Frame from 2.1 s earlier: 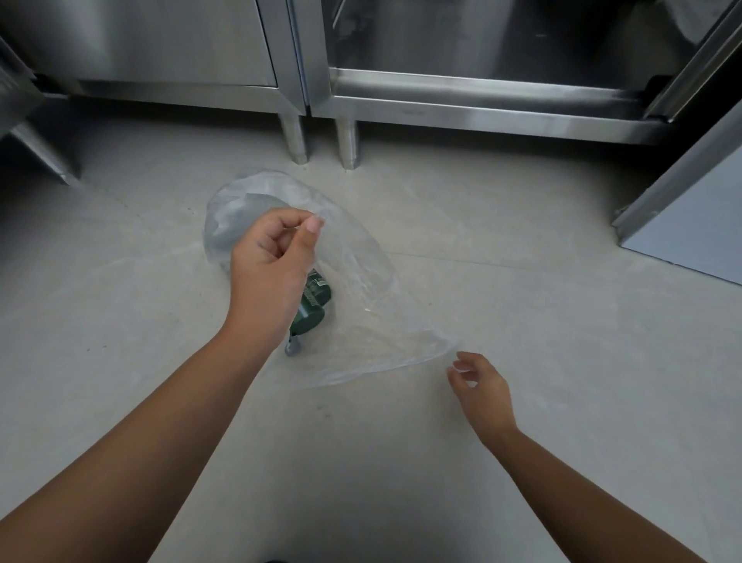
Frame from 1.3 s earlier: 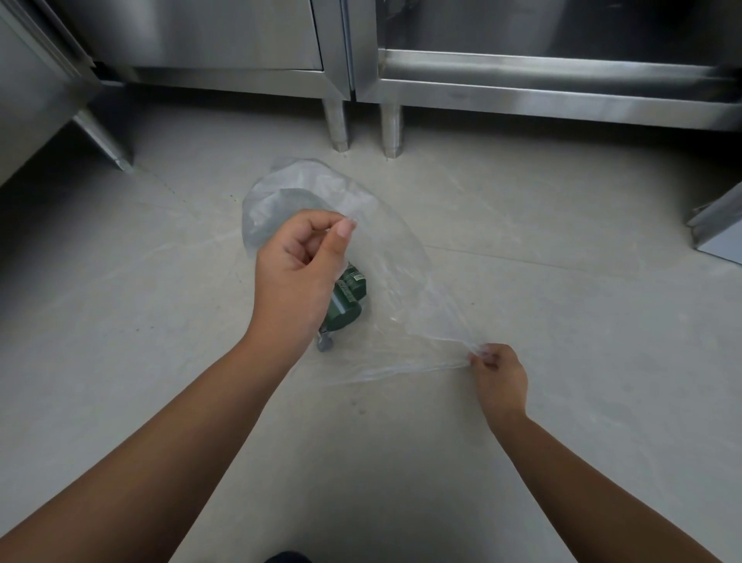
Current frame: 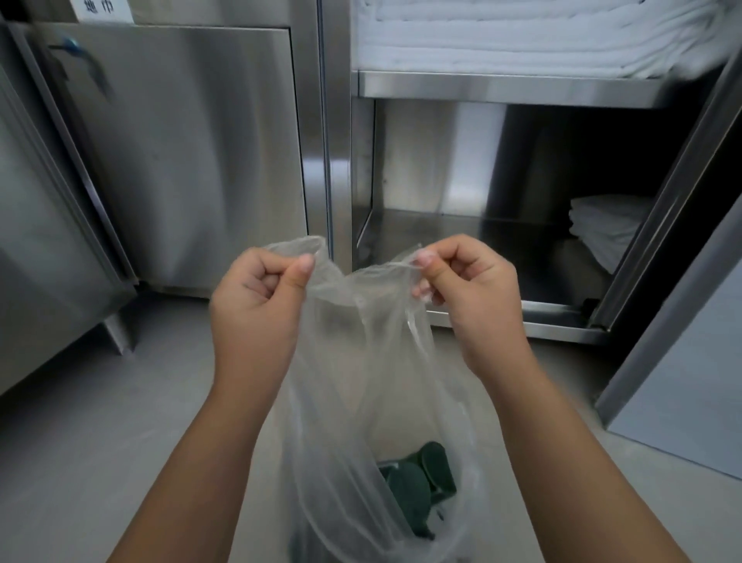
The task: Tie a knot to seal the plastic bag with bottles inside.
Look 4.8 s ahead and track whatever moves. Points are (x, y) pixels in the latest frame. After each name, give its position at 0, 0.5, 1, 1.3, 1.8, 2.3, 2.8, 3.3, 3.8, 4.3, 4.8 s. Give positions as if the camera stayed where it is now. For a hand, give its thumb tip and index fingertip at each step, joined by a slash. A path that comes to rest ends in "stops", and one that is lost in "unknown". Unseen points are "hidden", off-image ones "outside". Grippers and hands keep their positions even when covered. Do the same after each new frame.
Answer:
clear plastic bag of green bottles: (373, 424) (395, 468) (396, 432) (403, 420) (418, 469) (413, 462) (416, 443) (417, 507) (402, 525) (403, 520) (393, 525)
left hand: (307, 253)/(300, 278) (369, 349)/(364, 362) (391, 297)/(375, 316) (383, 274)/(367, 287) (393, 341)/(393, 350) (390, 373)/(383, 353) (392, 337)/(387, 337) (377, 328)/(378, 340) (393, 350)/(403, 359) (387, 366)/(401, 358) (386, 362)/(386, 361)
right hand: (415, 253)/(419, 265) (421, 327)/(426, 339) (425, 275)/(434, 288) (444, 251)/(454, 265) (442, 330)/(443, 331) (449, 330)/(447, 322) (445, 302)/(440, 301) (443, 309)/(444, 332) (403, 328)/(429, 340) (392, 360)/(393, 346) (388, 348)/(399, 363)

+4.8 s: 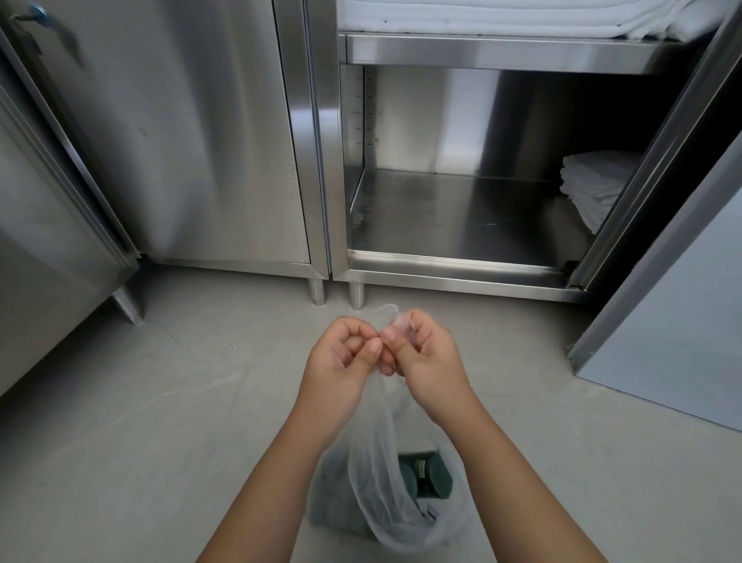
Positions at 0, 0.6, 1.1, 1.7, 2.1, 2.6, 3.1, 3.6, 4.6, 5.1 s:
clear plastic bag of green bottles: (386, 464) (383, 425) (380, 440) (371, 440) (374, 447) (379, 460) (374, 454) (374, 449) (383, 436) (384, 440)
left hand: (379, 340)/(379, 341) (378, 355)/(373, 360) (371, 335)/(369, 351) (363, 324)/(378, 332) (380, 348)/(380, 339) (379, 348)/(370, 355) (371, 344)/(361, 353) (378, 364)/(360, 374) (389, 364)/(367, 359) (363, 347)/(371, 361)
right hand: (381, 328)/(390, 343) (377, 292)/(389, 310) (385, 302)/(398, 318) (399, 315)/(385, 325) (387, 324)/(388, 321) (373, 343)/(373, 349) (369, 353)/(374, 356) (386, 343)/(389, 352) (394, 332)/(399, 341) (382, 336)/(389, 345)

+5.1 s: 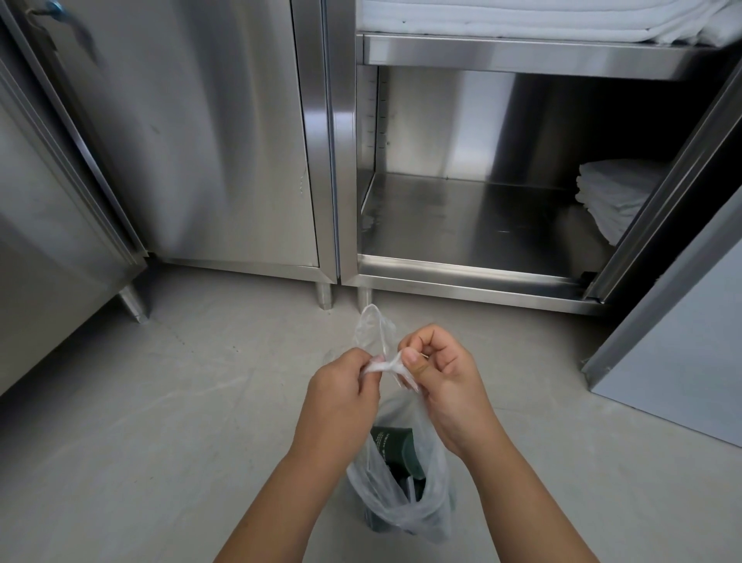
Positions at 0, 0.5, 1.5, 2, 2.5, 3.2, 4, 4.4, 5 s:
clear plastic bag of green bottles: (397, 462) (390, 462) (390, 441) (394, 439) (391, 456) (393, 471) (394, 486) (397, 488) (396, 491)
left hand: (375, 360)/(383, 375) (396, 373)/(395, 378) (339, 353)/(341, 358) (282, 369)/(282, 375) (269, 396)/(245, 392) (259, 352)/(261, 369) (400, 365)/(406, 357) (416, 381)/(417, 361) (412, 374)/(415, 361)
right hand: (397, 348)/(404, 359) (408, 349)/(414, 358) (448, 350)/(449, 360) (502, 362)/(503, 370) (522, 380)/(524, 386) (493, 363)/(499, 367) (406, 356)/(405, 361) (415, 360)/(406, 362) (409, 362)/(392, 370)

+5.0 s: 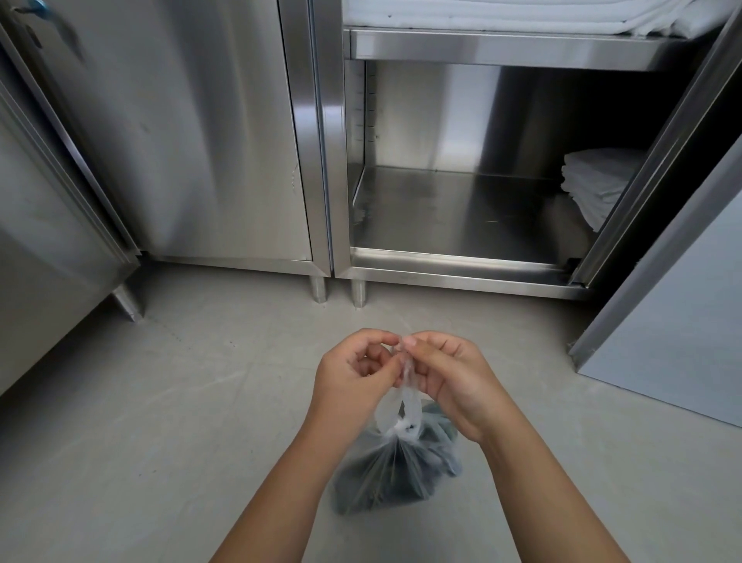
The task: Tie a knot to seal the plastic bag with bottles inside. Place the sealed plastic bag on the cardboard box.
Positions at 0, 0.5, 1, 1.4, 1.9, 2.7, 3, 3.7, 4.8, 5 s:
clear plastic bag of green bottles: (394, 462) (394, 459) (404, 415) (415, 291) hidden hidden hidden hidden hidden hidden
left hand: (406, 355)/(409, 343) (400, 359)/(400, 339) (364, 336)/(358, 326) (334, 252)/(329, 265) unknown
right hand: (403, 344)/(387, 352) (402, 343)/(399, 345) (430, 328)/(427, 332) (426, 253)/(427, 242) unknown

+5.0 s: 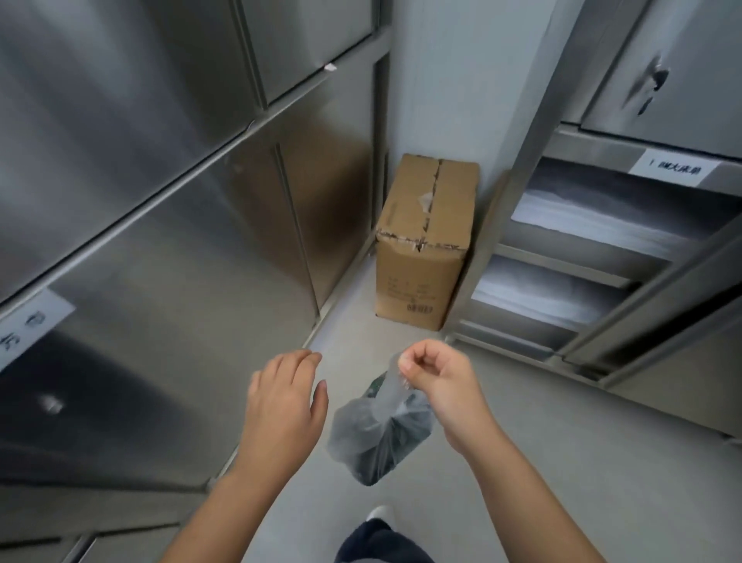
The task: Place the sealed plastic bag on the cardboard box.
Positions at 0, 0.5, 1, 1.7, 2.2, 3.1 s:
clear plastic bag of green bottles: (380, 427) (393, 261) (395, 152) (428, 89) (431, 65) (448, 121)
left hand: (319, 383)/(316, 368) (351, 238)/(351, 238) (371, 148)/(372, 143) (399, 109)/(400, 99) (408, 83)/(409, 74) (425, 97)/(427, 89)
right hand: (398, 362)/(401, 368) (418, 211)/(417, 209) (432, 116)/(429, 116) (448, 60)/(447, 57) (446, 43)/(446, 38) (483, 111)/(481, 108)

